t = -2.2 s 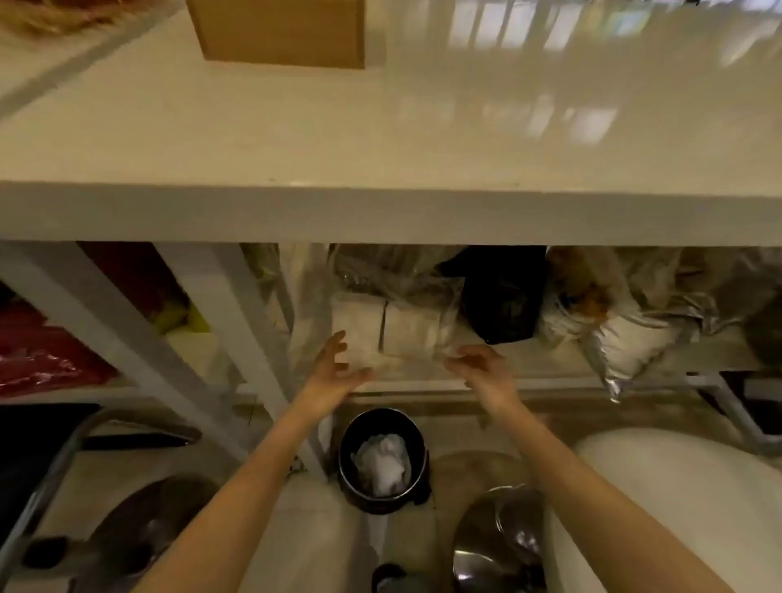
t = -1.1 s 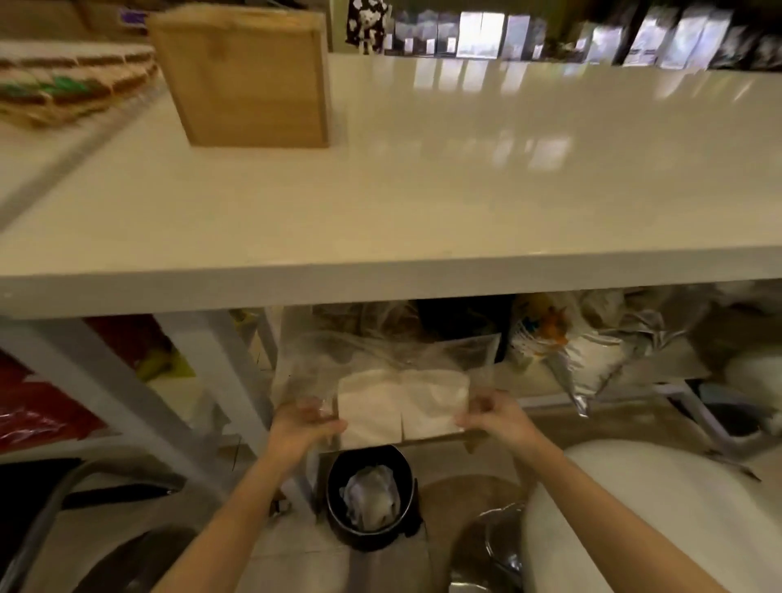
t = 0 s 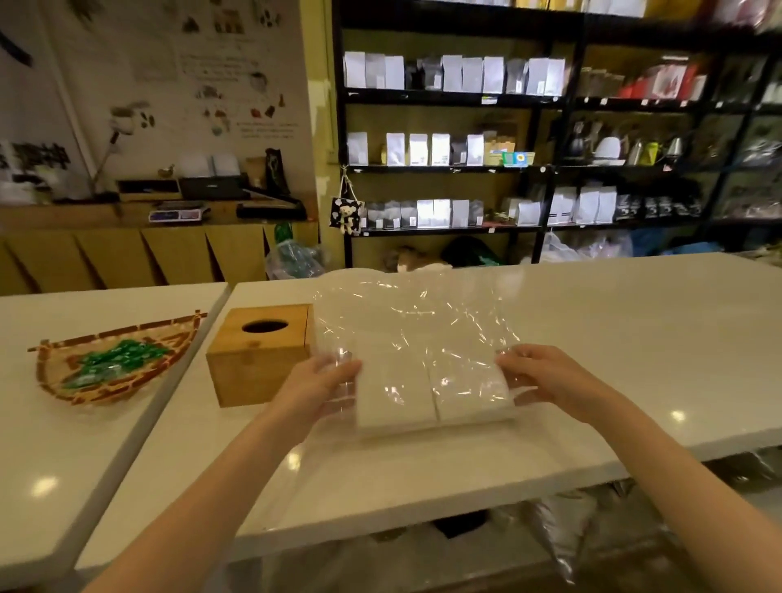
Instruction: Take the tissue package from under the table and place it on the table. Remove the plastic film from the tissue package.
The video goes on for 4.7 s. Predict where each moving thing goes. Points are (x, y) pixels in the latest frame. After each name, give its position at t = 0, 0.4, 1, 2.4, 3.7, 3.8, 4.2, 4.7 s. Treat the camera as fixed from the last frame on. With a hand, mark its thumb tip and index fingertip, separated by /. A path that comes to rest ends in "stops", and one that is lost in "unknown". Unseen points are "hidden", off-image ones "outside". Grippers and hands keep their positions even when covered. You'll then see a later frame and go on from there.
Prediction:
clear plastic tissue bag: (422, 361) (420, 346) (421, 351) (431, 363) (420, 362) (419, 359) (419, 366) (412, 348)
stack of white tissues: (393, 389) (403, 358) (402, 355) (395, 349) stops
stack of white tissues: (470, 383) (460, 346) (461, 347) (447, 344) stops
left hand: (362, 363)/(363, 364) (364, 355)/(349, 339) (373, 354)/(366, 335) (451, 319)/(449, 320) (361, 309)/(364, 308) (357, 315)/(361, 306) (341, 324)/(348, 319) (344, 306)/(351, 302)
right hand: (495, 358)/(491, 367) (477, 343)/(482, 347) (482, 335)/(487, 345) (475, 301)/(479, 301) (358, 329)/(365, 322) (360, 326)/(364, 326) (363, 323)/(364, 325) (376, 303)/(374, 303)

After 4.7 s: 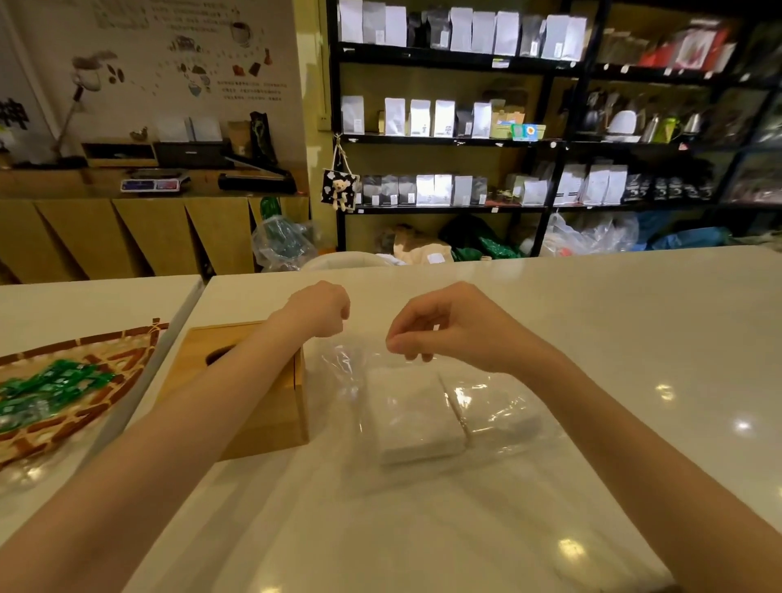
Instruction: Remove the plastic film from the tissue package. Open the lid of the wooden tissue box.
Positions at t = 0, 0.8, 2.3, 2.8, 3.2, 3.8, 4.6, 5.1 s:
clear plastic tissue bag: (440, 416) (466, 472) (419, 403) (419, 403) (419, 403) (419, 403) (419, 403) (430, 429)
wooden tissue box lid with oval hole: (232, 358) (232, 358) (232, 358) (234, 357) (232, 344) (241, 299) stops
left hand: (339, 321)/(348, 315) (437, 492)/(435, 412) (314, 349)/(318, 310) (223, 415)/(231, 368) (225, 380)/(225, 352) (204, 263)/(217, 294) (293, 315)/(293, 292) (427, 519)/(441, 457)
right hand: (387, 343)/(384, 342) (472, 501)/(454, 491) (340, 335)/(334, 318) (254, 401)/(255, 338) (241, 357)/(240, 337) (274, 270)/(269, 289) (341, 276)/(327, 278) (454, 404)/(438, 418)

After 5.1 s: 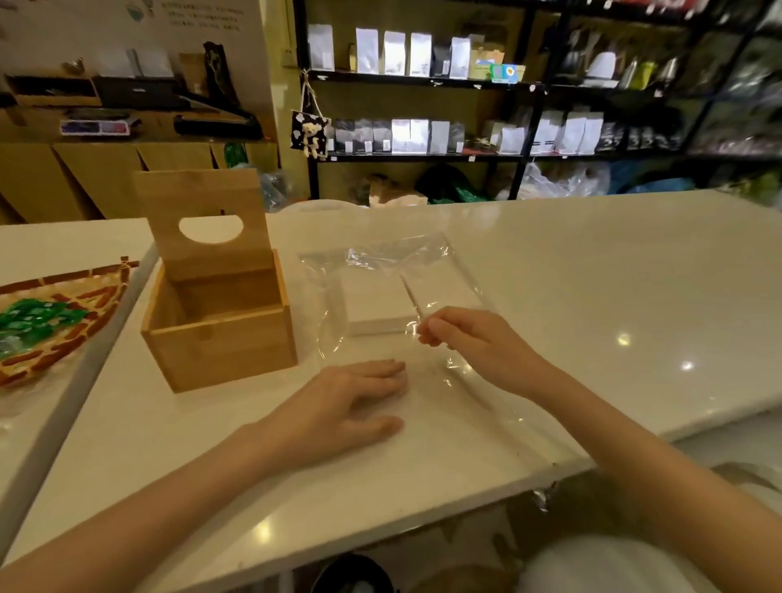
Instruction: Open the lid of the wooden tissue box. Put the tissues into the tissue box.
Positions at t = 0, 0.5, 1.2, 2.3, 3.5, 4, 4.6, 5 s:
clear plastic tissue bag: (409, 342) (424, 353) (426, 339) (434, 363) (379, 320) stops
stack of white tissues: (376, 300) (376, 300) hidden (448, 435) (402, 253) (216, 216) (211, 243) (228, 253)
left hand: (408, 419)/(420, 370) (396, 366)/(407, 356) (385, 284)/(391, 274) (356, 306)/(355, 283) (312, 227)/(382, 262) (188, 242)/(186, 192) (176, 254)/(182, 204) (186, 277)/(208, 225)
right hand: (431, 322)/(416, 337) (466, 349)/(449, 353) (376, 313)/(372, 311) (468, 517)/(451, 436) (424, 227)/(427, 214) (258, 237)/(234, 183) (263, 251)/(278, 239) (261, 201)/(232, 233)

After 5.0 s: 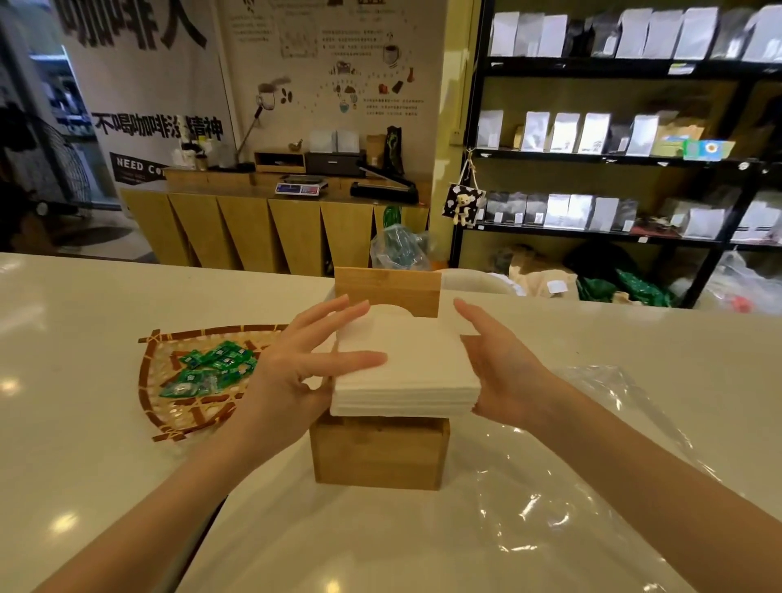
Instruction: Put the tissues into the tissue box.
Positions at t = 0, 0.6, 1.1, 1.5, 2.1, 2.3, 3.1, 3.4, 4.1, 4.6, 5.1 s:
clear plastic tissue bag: (580, 489) (580, 489) (580, 489) (580, 489) (580, 489) (580, 489) (580, 489) (580, 489) (580, 489) (580, 489) (646, 589)
stack of white tissues: (403, 364) (391, 351) (381, 368) (384, 374) (383, 383) (383, 386) (383, 405) (386, 404) (385, 409) (405, 425) (405, 425)
left hand: (357, 376)/(397, 343) (351, 325)/(361, 331) (350, 352)/(343, 339) (351, 346)/(335, 334) (351, 358)/(345, 357) (353, 363)/(345, 364) (346, 389)/(339, 385) (353, 391)/(345, 371) (321, 402)/(333, 379) (422, 357)/(400, 347) outside/(750, 580)
right hand: (441, 307)/(405, 335) (414, 335)/(405, 334) (416, 355)/(422, 355) (420, 345)/(431, 353) (415, 354)/(424, 358) (418, 364)/(427, 367) (417, 386)/(423, 379) (418, 378)/(425, 372) (427, 408)/(436, 407) (464, 370)/(449, 366) (748, 522)/(708, 505)

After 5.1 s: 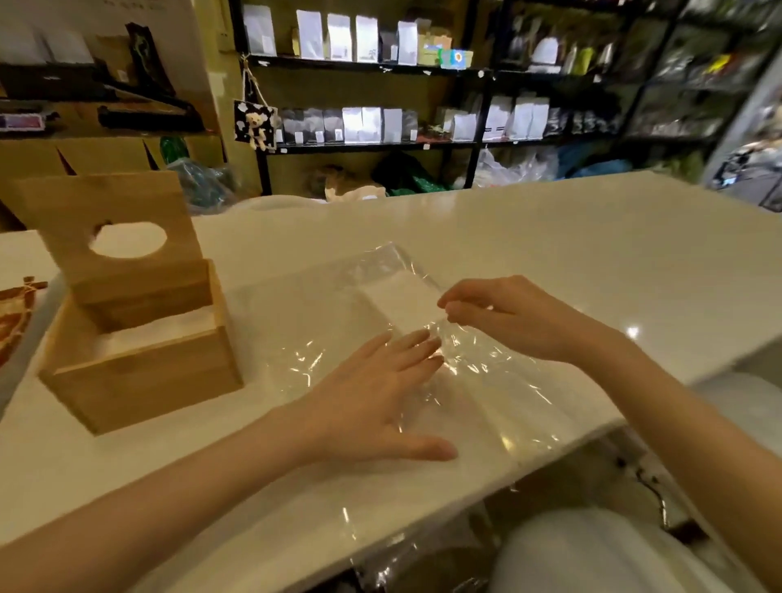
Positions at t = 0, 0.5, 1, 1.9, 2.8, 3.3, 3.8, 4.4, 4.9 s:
clear plastic tissue bag: (391, 373) (418, 375) (383, 364) (367, 388) (372, 375) (390, 363) stops
stack of white tissues: (406, 301) (406, 301) (424, 328) (468, 393) (621, 379) (456, 258) (236, 252) (132, 276) (147, 280)
left hand: (460, 450)/(452, 341) (457, 385)/(471, 354) (406, 284)/(421, 266) (382, 293)/(376, 276) (390, 298)/(374, 279) (366, 274)/(375, 318) (142, 201)/(219, 235) (80, 256)/(91, 252) (93, 265)/(97, 251)
right hand: (444, 305)/(430, 307) (532, 363)/(505, 373) (401, 356)/(398, 303) (477, 478)/(456, 395) (677, 382)/(659, 334) (491, 240)/(485, 230) (255, 262)/(213, 223) (197, 224)/(194, 277) (164, 240)/(167, 243)

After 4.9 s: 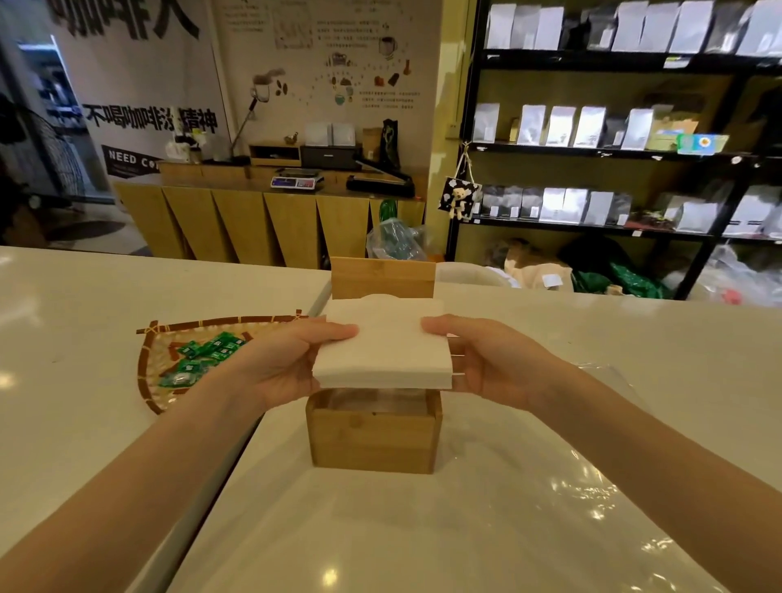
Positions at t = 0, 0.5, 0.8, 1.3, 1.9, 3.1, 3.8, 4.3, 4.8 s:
stack of white tissues: (384, 345) (378, 356) (378, 361) (378, 369) (378, 378) (383, 384) stops
wooden tissue box lid with oval hole: (382, 286) (382, 286) (382, 286) (382, 286) (382, 286) (382, 286) (382, 286) (387, 306) (385, 323)
left hand: (363, 331)/(364, 318) (339, 326)/(339, 325) (340, 324)/(336, 317) (338, 333)/(336, 328) (343, 350)/(340, 342) (364, 401)/(358, 369) (326, 393)/(341, 364) (362, 303)/(362, 227) (349, 314)/(360, 297)
right hand: (417, 324)/(414, 324) (414, 333)/(416, 333) (418, 332)/(425, 336) (413, 342)/(425, 352) (409, 359)/(418, 357) (411, 399)/(408, 365) (415, 405)/(419, 371) (417, 290)/(418, 243) (427, 315)/(412, 298)

